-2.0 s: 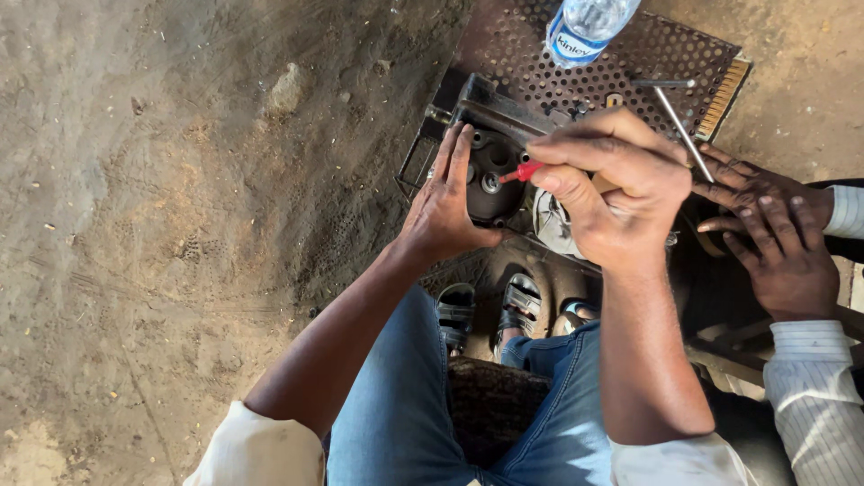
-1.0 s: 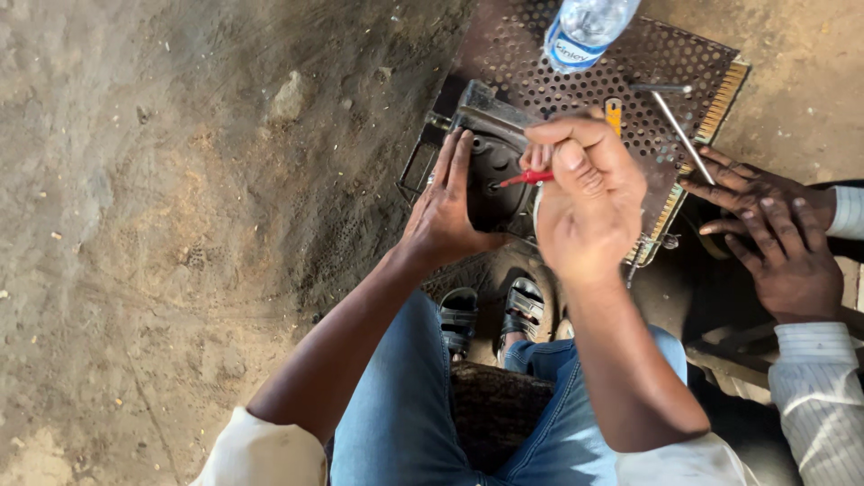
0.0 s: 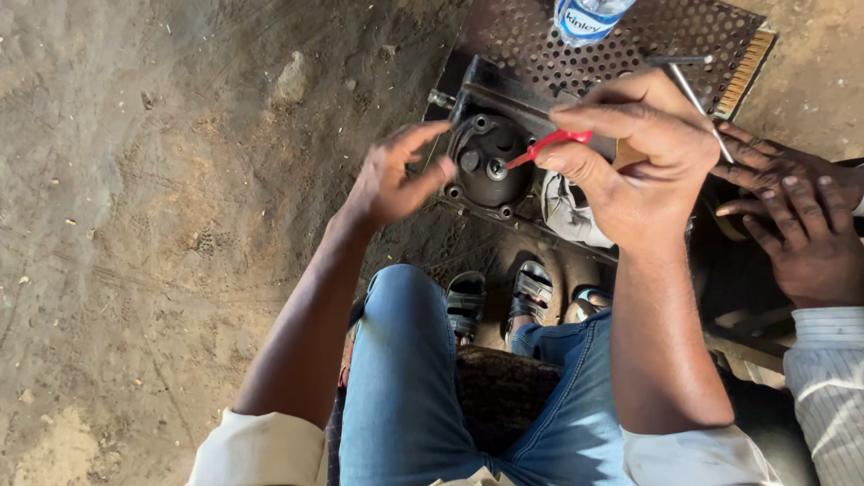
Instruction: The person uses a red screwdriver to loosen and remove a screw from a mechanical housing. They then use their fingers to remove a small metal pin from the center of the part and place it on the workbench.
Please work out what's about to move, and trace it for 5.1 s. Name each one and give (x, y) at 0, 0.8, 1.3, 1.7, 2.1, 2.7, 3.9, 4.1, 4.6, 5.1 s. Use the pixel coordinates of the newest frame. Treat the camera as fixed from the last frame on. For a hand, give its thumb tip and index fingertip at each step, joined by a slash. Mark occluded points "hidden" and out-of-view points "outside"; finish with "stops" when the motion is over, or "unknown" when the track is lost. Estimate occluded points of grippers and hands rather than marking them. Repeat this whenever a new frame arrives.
red screwdriver: (543, 146) (534, 152) (556, 132) (564, 130) (573, 127) (649, 119) (645, 117) (644, 117) hidden hidden
left hand: (453, 168)/(449, 122) (485, 228)/(465, 110) (480, 221)/(466, 108) (482, 219)/(467, 109) (488, 223)/(464, 116) (505, 234)/(467, 111) (500, 227)/(457, 118) (500, 225)/(456, 119) (508, 224)/(461, 116) (502, 236)/(469, 110)
right hand: (539, 155)/(567, 116) (524, 158)/(546, 126) (557, 139)/(569, 105) (490, 184)/(482, 165) (543, 139)/(536, 115) (645, 121)/(647, 107) (632, 119)/(637, 108) (628, 118)/(635, 107) (625, 121)/(623, 104) (601, 117)/(614, 106)

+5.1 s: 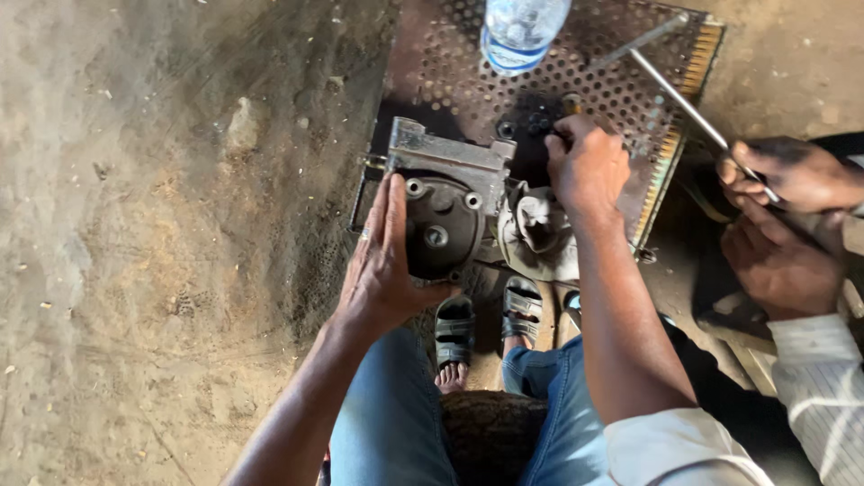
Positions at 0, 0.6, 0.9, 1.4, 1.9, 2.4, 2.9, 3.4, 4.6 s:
red screwdriver: hidden (530, 163) (497, 190) (510, 199) (523, 208) hidden hidden hidden (636, 169)
small dark bolt: hidden (492, 172) (461, 198) (449, 204) (454, 210) (446, 206) (458, 205) hidden hidden
left hand: (454, 295)/(391, 177) (457, 301)/(377, 184) (459, 291)/(371, 187) (459, 287)/(369, 186) (445, 304)/(367, 187) (447, 283)/(365, 186) (450, 292)/(372, 182) (454, 296)/(385, 181) (529, 117)/(526, 119)
right hand: (545, 140)/(558, 126) (503, 173)/(503, 155) (470, 203)/(466, 183) (458, 216)/(462, 199) (483, 214)/(483, 173) (447, 212)/(461, 198) (474, 216)/(463, 193) (455, 199)/(479, 189) (673, 123)/(686, 97)

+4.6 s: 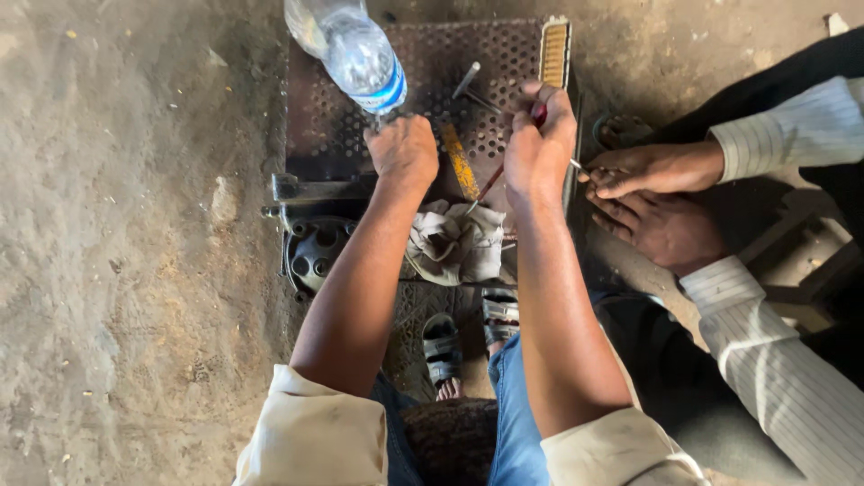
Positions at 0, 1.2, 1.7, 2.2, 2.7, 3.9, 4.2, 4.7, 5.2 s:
red screwdriver: (505, 165) (500, 148) (494, 150) (495, 152) (486, 156) (483, 157) (482, 156) (481, 157) (492, 150)
left hand: (420, 138)/(422, 140) (278, 312)/(276, 307) (287, 322)/(280, 308) (289, 316)/(272, 313) (299, 319)/(280, 307) (290, 314)/(282, 310) (290, 317)/(278, 314) (291, 310)/(286, 309) (286, 316)/(279, 314)
right hand: (523, 115)/(524, 89) (527, 90)/(536, 82) (516, 95)/(523, 86) (516, 105)/(514, 96) (509, 101)/(508, 94) (505, 102)/(502, 92) (503, 103)/(500, 93) (504, 104)/(501, 93) (516, 104)/(515, 96)

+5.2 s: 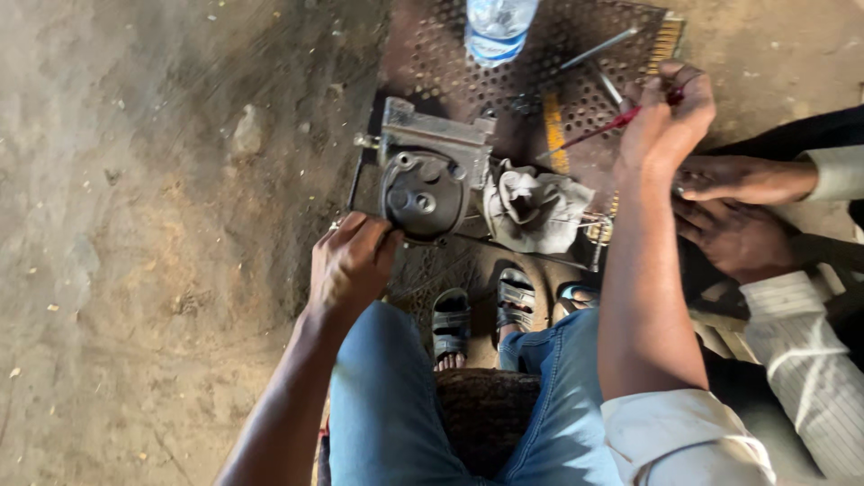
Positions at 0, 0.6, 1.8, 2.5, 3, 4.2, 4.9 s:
red screwdriver: (616, 123) (627, 104) (641, 89) (623, 108) (595, 122) (583, 150) (583, 150)
left hand: (396, 231)/(390, 228) (393, 239)/(389, 225) (457, 175)/(457, 161) (407, 234)/(399, 230) (413, 240)/(398, 232) (397, 243)/(388, 223) (401, 247)/(387, 233)
right hand: (657, 83)/(661, 74) (698, 63)/(690, 74) (703, 59)/(689, 72) (679, 84)/(677, 94) (642, 108)/(642, 107) (450, 185)/(453, 166) (456, 186)/(459, 167)

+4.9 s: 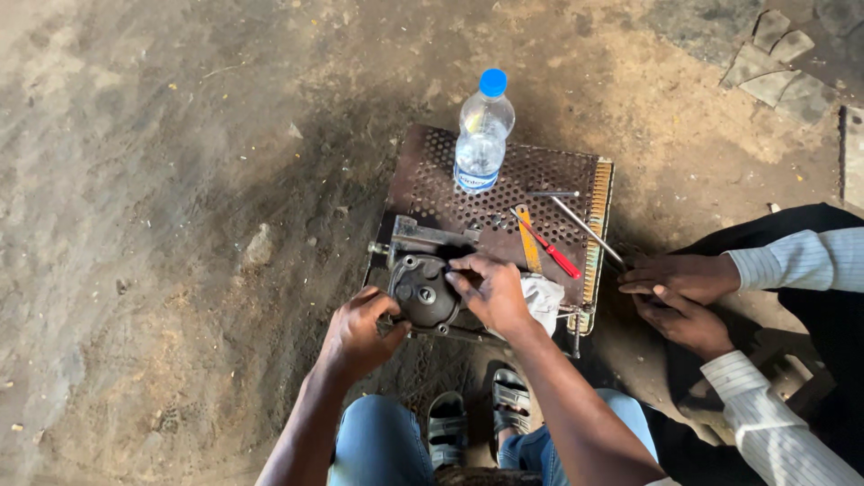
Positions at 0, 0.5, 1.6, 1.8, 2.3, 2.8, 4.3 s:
right hand: (450, 276)/(452, 261) (452, 278)/(455, 257) (450, 277)/(465, 268) (449, 275)/(455, 262) (448, 275)/(456, 264) (557, 208)/(554, 198) (417, 264)/(417, 252)

